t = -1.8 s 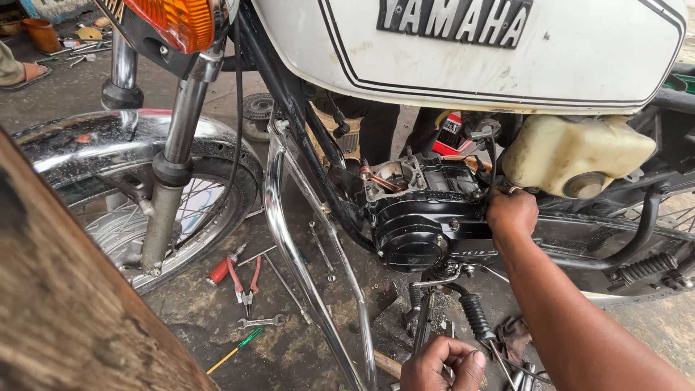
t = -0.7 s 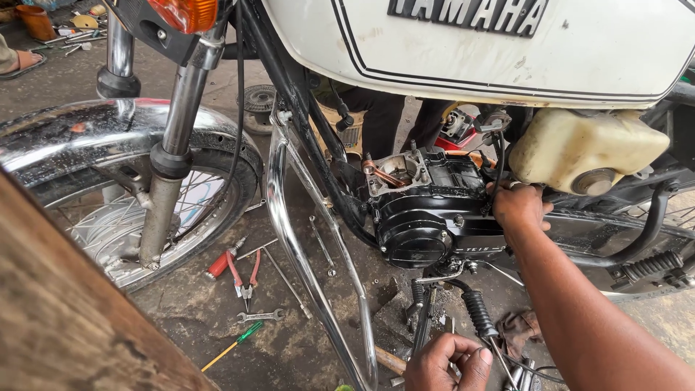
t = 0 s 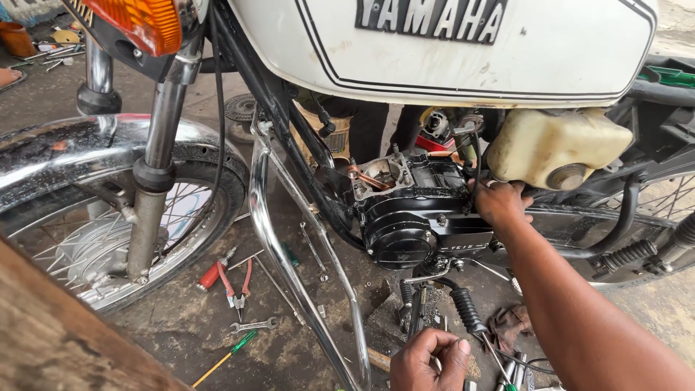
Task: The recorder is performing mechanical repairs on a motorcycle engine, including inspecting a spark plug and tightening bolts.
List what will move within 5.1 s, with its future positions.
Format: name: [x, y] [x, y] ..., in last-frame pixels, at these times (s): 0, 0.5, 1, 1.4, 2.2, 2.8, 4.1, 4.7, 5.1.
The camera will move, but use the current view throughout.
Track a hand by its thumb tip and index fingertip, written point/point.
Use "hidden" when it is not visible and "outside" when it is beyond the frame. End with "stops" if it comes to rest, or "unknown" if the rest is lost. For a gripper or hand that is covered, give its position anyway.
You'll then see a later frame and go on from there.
left hand: [462, 342]/[455, 349] [458, 335]/[452, 337] [489, 341]/[483, 349] [506, 330]/[498, 336] [501, 335]/[495, 345] [491, 338]/[483, 350] [497, 341]/[488, 346] [488, 337]/[480, 345] [485, 336]/[480, 345]

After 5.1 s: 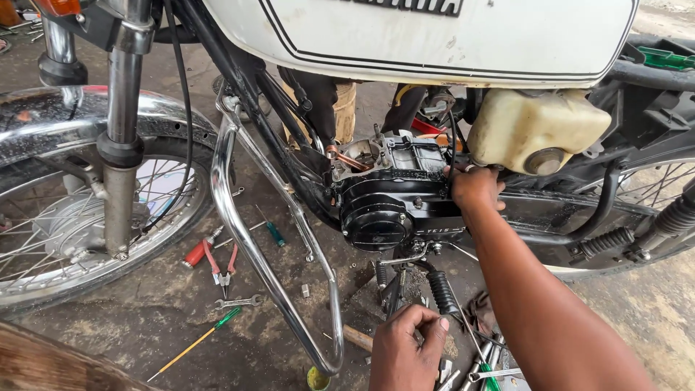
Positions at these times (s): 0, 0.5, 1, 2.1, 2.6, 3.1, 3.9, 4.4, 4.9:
left hand: [441, 323]/[437, 331] [450, 329]/[443, 333] [445, 324]/[437, 331] [452, 323]/[446, 334] [446, 322]/[440, 329] [452, 324]/[446, 333] [454, 332]/[449, 338] [457, 333]/[450, 339] [465, 335]/[460, 341]

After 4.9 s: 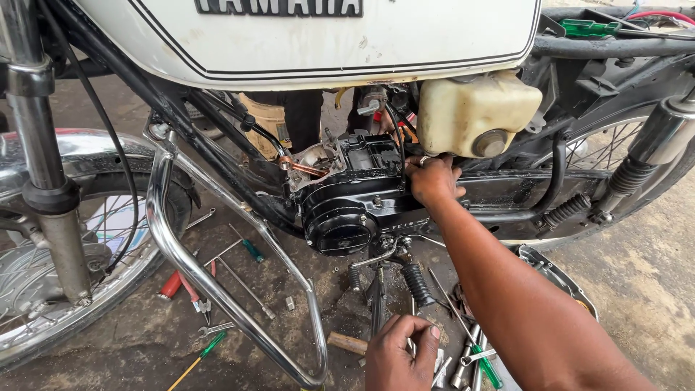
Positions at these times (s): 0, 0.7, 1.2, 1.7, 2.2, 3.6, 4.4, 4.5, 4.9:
long steel ring spanner: hidden hidden hidden hidden hidden [455, 190] [438, 190] [427, 178] [463, 209]
left hand: [431, 330]/[428, 336] [432, 313]/[428, 317] [443, 312]/[439, 316] [460, 319]/[452, 313] [454, 337]/[441, 331] [422, 158]/[408, 159] [424, 159]/[412, 158] [423, 150]/[410, 163] [426, 154]/[408, 166]
right hand: [402, 167]/[407, 162] [393, 159]/[410, 156] [397, 164]/[406, 160] [483, 317]/[480, 298] [491, 356]/[485, 348] [458, 204]/[449, 176] [405, 205]/[406, 207] [388, 180]/[394, 200] [469, 226]/[451, 230]

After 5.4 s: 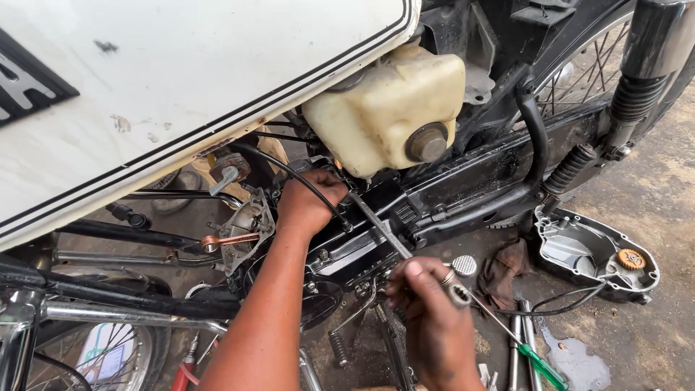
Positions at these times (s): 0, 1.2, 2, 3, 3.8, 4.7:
long steel ring spanner: [402, 248] [309, 231] [387, 233] [383, 243] [308, 231] [385, 239]
left hand: [345, 188]/[340, 189] [326, 173]/[328, 183] [329, 184]/[321, 181] [331, 182]/[327, 181] [327, 169]/[329, 185] [329, 183]/[325, 181]
right hand: [416, 268]/[402, 273] [262, 259]/[282, 270] [411, 240]/[405, 240] [425, 266]/[401, 256] [262, 266]/[277, 272] [407, 249]/[394, 248]

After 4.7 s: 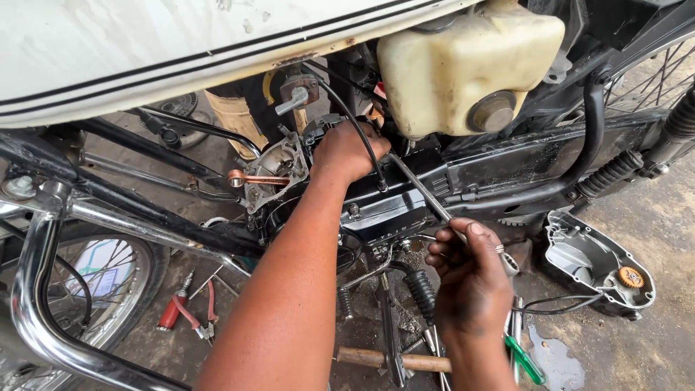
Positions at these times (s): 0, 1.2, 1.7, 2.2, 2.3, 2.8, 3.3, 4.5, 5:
long steel ring spanner: [447, 215] [456, 207] [443, 217] [420, 207] [417, 209] [390, 205] [442, 211] [418, 210] [418, 208]
left hand: [386, 147]/[377, 145] [384, 152]/[375, 146] [389, 150]/[380, 141] [380, 147]/[376, 141] [383, 149]/[380, 143] [386, 148]/[377, 144] [385, 148]/[376, 141] [368, 139]/[370, 131] [370, 136]/[373, 130]
right hand: [472, 230]/[454, 227] [497, 220]/[477, 222] [499, 248]/[460, 220] [415, 202]/[403, 208] [414, 206]/[405, 210] [376, 183]/[377, 199] [446, 191]/[431, 214] [417, 202]/[409, 213] [415, 199]/[408, 211]

